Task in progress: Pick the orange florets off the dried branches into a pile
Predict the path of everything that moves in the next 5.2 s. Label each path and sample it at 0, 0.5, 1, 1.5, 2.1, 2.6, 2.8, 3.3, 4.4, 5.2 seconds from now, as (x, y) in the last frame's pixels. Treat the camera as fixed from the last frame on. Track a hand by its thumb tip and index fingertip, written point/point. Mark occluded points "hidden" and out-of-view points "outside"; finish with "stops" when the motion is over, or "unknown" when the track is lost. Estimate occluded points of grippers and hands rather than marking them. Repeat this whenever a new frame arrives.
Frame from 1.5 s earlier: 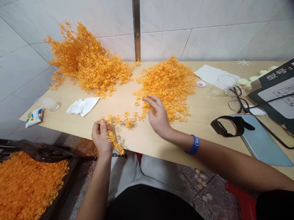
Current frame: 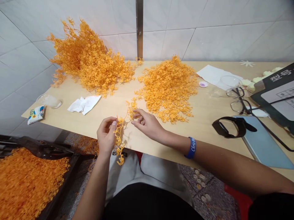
orange floret sprig: (122, 128) (123, 131) (124, 132) (127, 133) (126, 132) (126, 131) (127, 131) (128, 131) (122, 129) (128, 137)
left hand: (116, 121)/(116, 120) (119, 122)/(120, 120) (119, 124)/(122, 124) (130, 129)/(131, 125) (128, 127)/(132, 127) (125, 126)/(129, 126) (128, 128)/(133, 126) (127, 127)/(129, 132) (123, 123)/(125, 127) (128, 126)/(132, 120)
right hand: (132, 123)/(132, 113) (130, 127)/(128, 116) (131, 126)/(129, 122) (132, 128)/(133, 127) (130, 129)/(131, 133) (127, 134)/(138, 134) (127, 133)/(135, 133) (130, 130)/(130, 133) (128, 124)/(133, 129) (127, 134)/(126, 135)

